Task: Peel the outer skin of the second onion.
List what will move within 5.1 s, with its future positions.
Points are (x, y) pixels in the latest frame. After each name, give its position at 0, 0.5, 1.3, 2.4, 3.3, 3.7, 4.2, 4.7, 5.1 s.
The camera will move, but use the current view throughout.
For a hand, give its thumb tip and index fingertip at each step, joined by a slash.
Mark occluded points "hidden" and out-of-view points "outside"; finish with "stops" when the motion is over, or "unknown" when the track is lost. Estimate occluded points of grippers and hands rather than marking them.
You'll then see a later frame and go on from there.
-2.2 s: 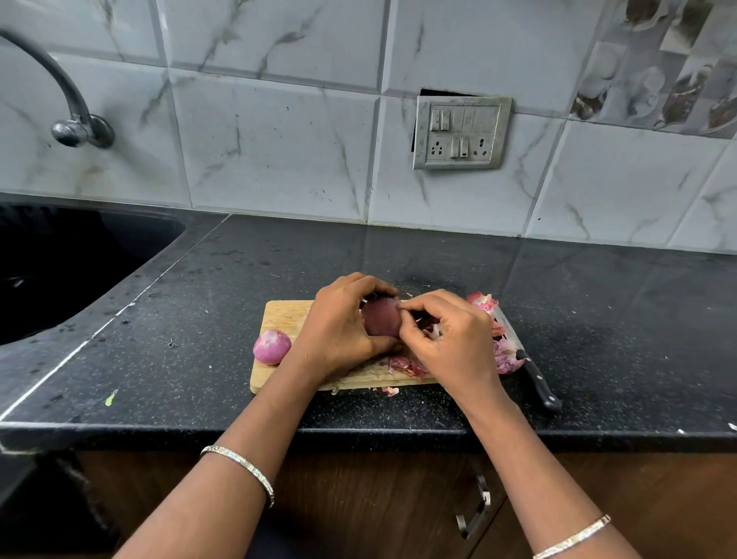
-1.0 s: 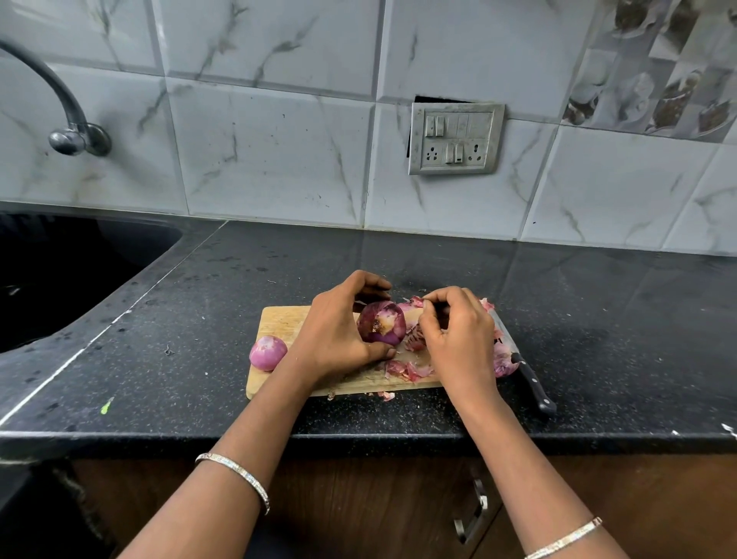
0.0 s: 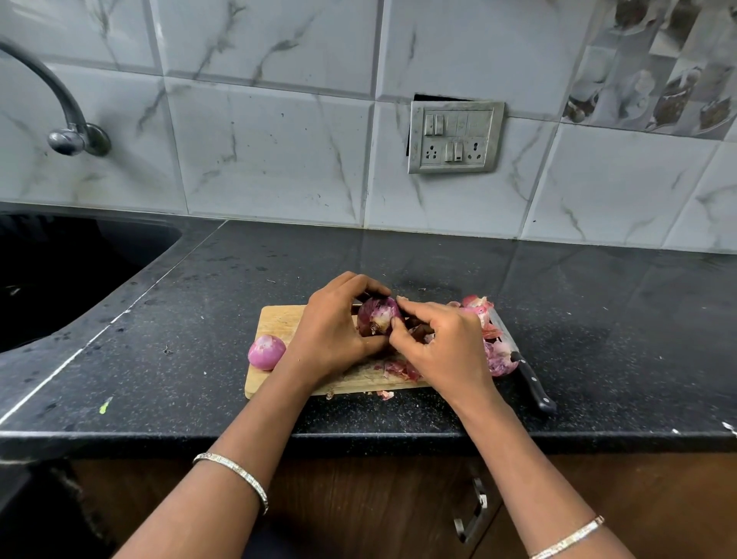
left hand: (387, 333)/(386, 295) (389, 331)/(383, 293) (395, 339)/(383, 293) (379, 329)/(384, 295) (390, 318)/(394, 296) (398, 328)/(393, 296) (392, 347)/(386, 282) (400, 341)/(385, 304) (393, 343)/(388, 295)
right hand: (396, 318)/(398, 296) (399, 316)/(400, 309) (415, 309)/(416, 311) (394, 323)/(395, 308) (398, 308)/(400, 307) (396, 310)/(396, 303) (391, 309)/(394, 300) (394, 316)/(400, 301) (401, 316)/(402, 301)

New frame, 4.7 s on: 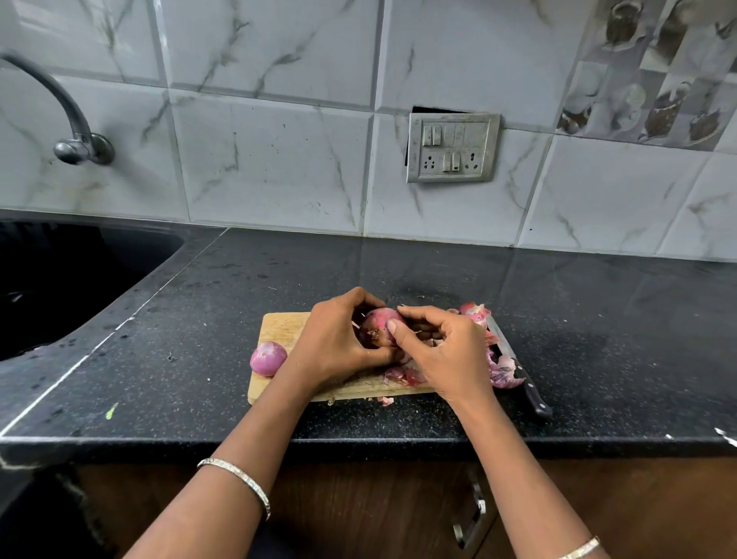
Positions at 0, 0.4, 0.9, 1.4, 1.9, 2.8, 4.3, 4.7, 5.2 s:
left hand: (400, 348)/(385, 312) (393, 350)/(387, 303) (393, 352)/(389, 304) (393, 353)/(389, 305) (392, 355)/(390, 306) (392, 352)/(384, 301) (386, 351)/(382, 301) stops
right hand: (394, 323)/(400, 309) (401, 323)/(401, 308) (397, 324)/(397, 311) (405, 322)/(401, 319) (401, 323)/(403, 321) (429, 309)/(430, 304) (393, 315)/(397, 305) (403, 316)/(403, 316) (402, 312)/(406, 308)

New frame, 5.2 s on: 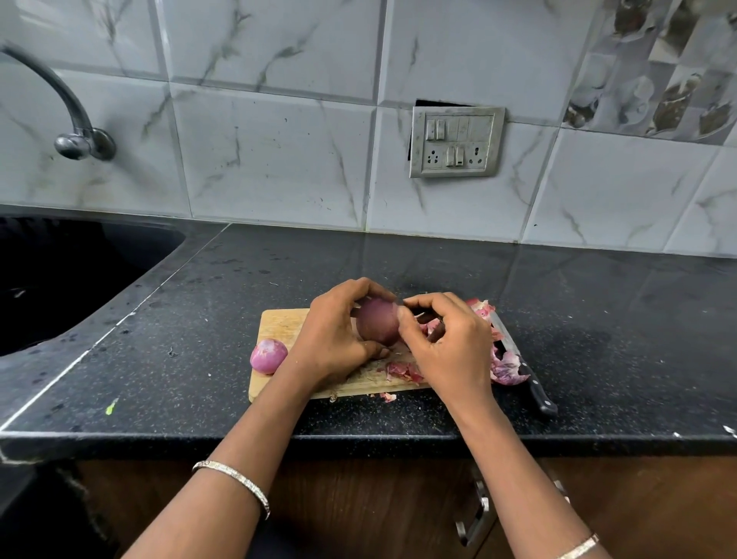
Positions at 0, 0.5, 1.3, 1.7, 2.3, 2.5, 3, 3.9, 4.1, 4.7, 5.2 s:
left hand: (385, 350)/(390, 301) (386, 348)/(388, 299) (384, 343)/(385, 295) (383, 343)/(389, 298) (382, 340)/(388, 298) (383, 344)/(389, 298) (385, 350)/(395, 291) (384, 346)/(390, 296) (382, 349)/(391, 299) (392, 339)/(377, 285) (373, 341)/(382, 298)
right hand: (404, 308)/(409, 304) (408, 313)/(410, 318) (402, 309)/(407, 292) (407, 314)/(403, 305) (389, 317)/(400, 297) (393, 314)/(402, 302) (421, 302)/(420, 302) (417, 302)/(422, 294) (398, 306)/(406, 304) (445, 300)/(443, 292) (396, 311)/(395, 302)

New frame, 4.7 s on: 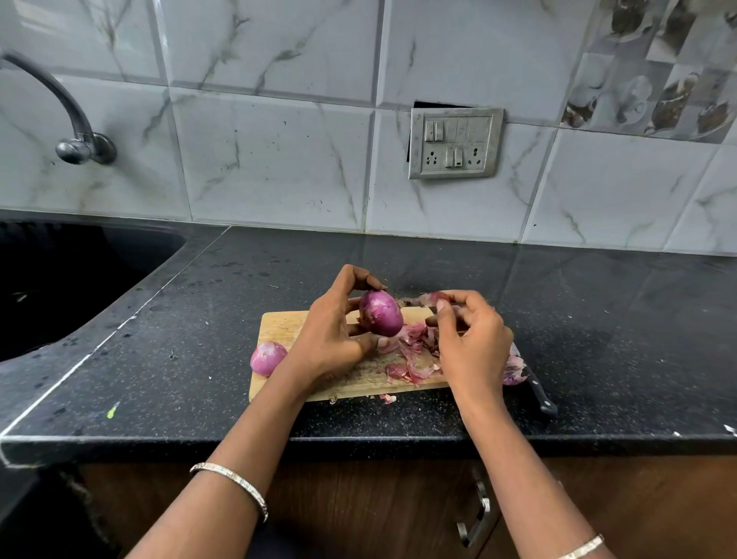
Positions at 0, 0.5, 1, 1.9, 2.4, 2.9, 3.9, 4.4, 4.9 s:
left hand: (391, 340)/(376, 287) (372, 343)/(381, 300) (381, 346)/(379, 302) (382, 350)/(383, 306) (387, 350)/(383, 302) (394, 356)/(387, 304) (388, 354)/(387, 303) (394, 349)/(384, 300) (393, 344)/(396, 295)
right hand: (444, 301)/(442, 293) (395, 312)/(394, 303) (391, 321)/(391, 305) (397, 322)/(395, 316) (405, 317)/(403, 317) (421, 312)/(417, 298) (394, 318)/(394, 317) (426, 321)/(408, 310) (406, 316)/(398, 302)

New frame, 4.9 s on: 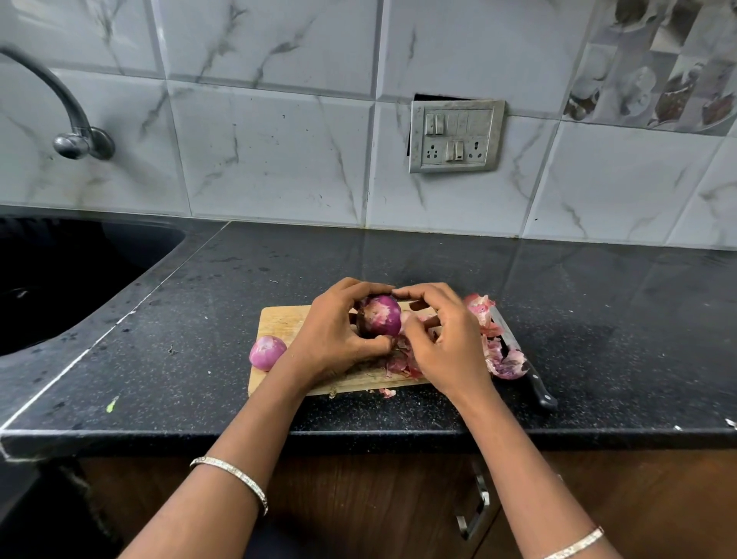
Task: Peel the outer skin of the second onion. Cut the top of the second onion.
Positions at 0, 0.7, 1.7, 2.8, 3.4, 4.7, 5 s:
larger red onion: (380, 316) (381, 321) (365, 301) (377, 319) (375, 319) (374, 325) (379, 328)
black-handled knife: (522, 357) (522, 357) (522, 357) (522, 357) (520, 353) (423, 359) (421, 368)
pile of onion peels: (488, 340) (488, 340) (478, 327) (475, 336) (490, 327) stops
left hand: (393, 339)/(395, 290) (384, 343)/(384, 299) (382, 312)/(365, 274) (386, 335)/(388, 301) (395, 336)/(386, 293) (380, 329)/(373, 302) (378, 323)/(381, 302)
right hand: (406, 311)/(397, 296) (408, 312)/(398, 304) (408, 331)/(407, 346) (479, 328)/(457, 318) (506, 357)/(525, 353) (417, 345)/(418, 308) (414, 358)/(414, 317)

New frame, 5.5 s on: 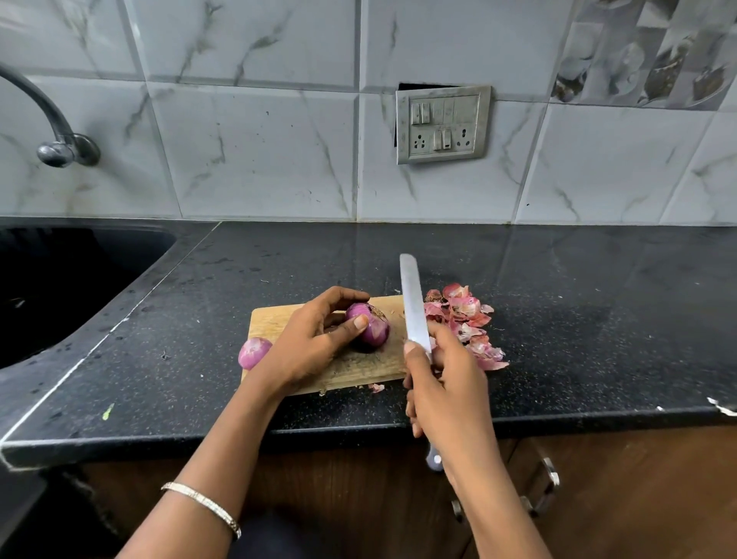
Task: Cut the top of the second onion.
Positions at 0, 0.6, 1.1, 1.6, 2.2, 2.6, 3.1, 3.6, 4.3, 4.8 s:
black-handled knife: (421, 352) (402, 326) (398, 324) (399, 328) (420, 316) (452, 317) (441, 347) (401, 382) (387, 380) (382, 377)
left hand: (365, 320)/(369, 298) (367, 305)/(368, 303) (367, 305)/(367, 305) (367, 304)/(367, 302) (366, 309)/(367, 303) (368, 319)/(369, 305) (378, 342)/(377, 309) (380, 351)/(372, 309) (367, 353)/(364, 312) (366, 358)/(362, 315)
right hand: (409, 339)/(404, 326) (370, 328)/(391, 341) (377, 326)/(386, 342) (381, 327)/(381, 326) (394, 312)/(398, 314) (421, 312)/(423, 308) (441, 321)/(431, 290) (401, 361)/(407, 314) (385, 352)/(382, 313) (383, 350)/(378, 316)

